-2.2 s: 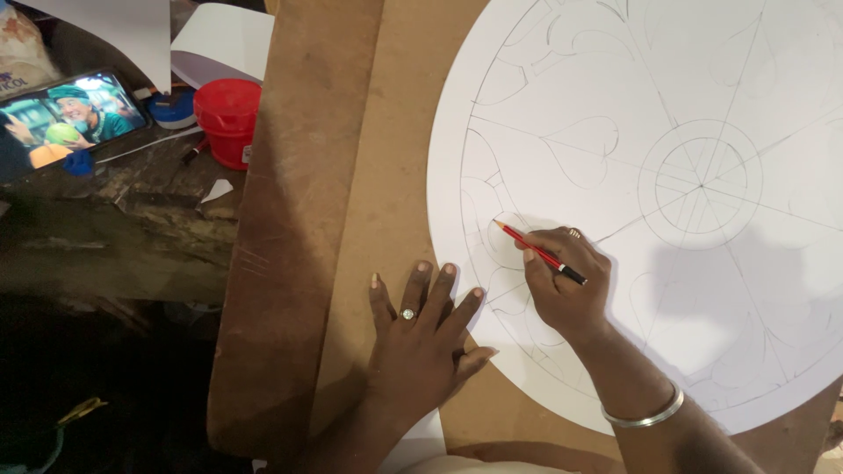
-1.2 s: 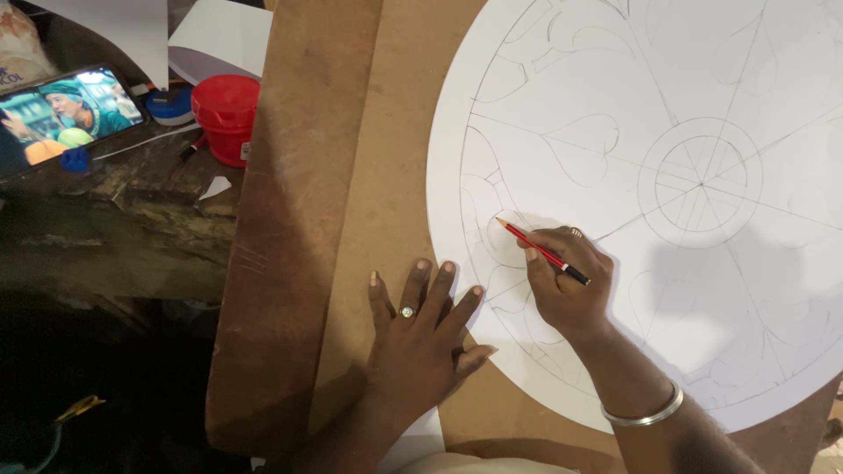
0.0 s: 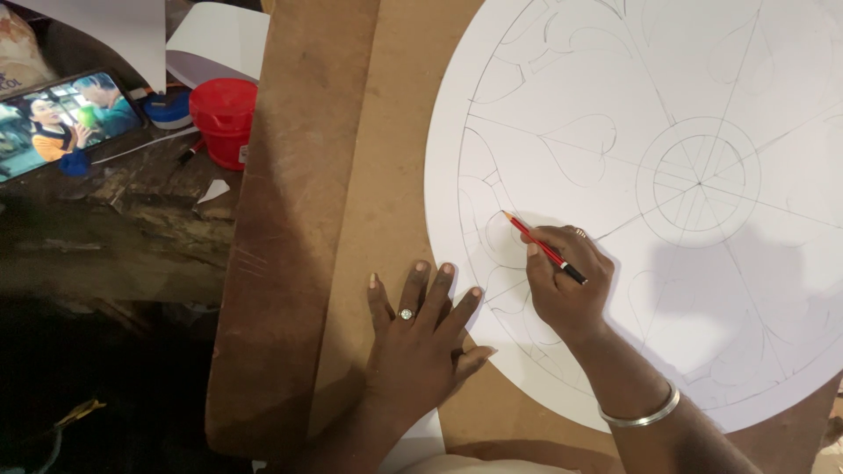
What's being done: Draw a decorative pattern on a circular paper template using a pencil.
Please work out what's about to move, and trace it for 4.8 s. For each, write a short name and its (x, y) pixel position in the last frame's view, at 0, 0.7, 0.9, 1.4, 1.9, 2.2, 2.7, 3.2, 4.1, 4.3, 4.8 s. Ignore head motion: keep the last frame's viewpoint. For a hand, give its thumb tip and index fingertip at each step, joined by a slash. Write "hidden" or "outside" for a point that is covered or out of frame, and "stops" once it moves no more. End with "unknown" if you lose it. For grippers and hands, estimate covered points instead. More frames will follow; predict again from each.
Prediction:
red pencil with black end: (545, 248) (544, 257) (550, 262) (584, 346) (568, 406) (566, 407) (568, 408) (566, 410) stops
right hand: (533, 241)/(533, 232) (533, 250)/(533, 242) (538, 257)/(537, 247) (569, 344)/(562, 334) (553, 406)/(552, 397) (552, 406)/(550, 399) (552, 405)/(550, 399) (551, 407)/(549, 400) (550, 414)/(545, 398) stops

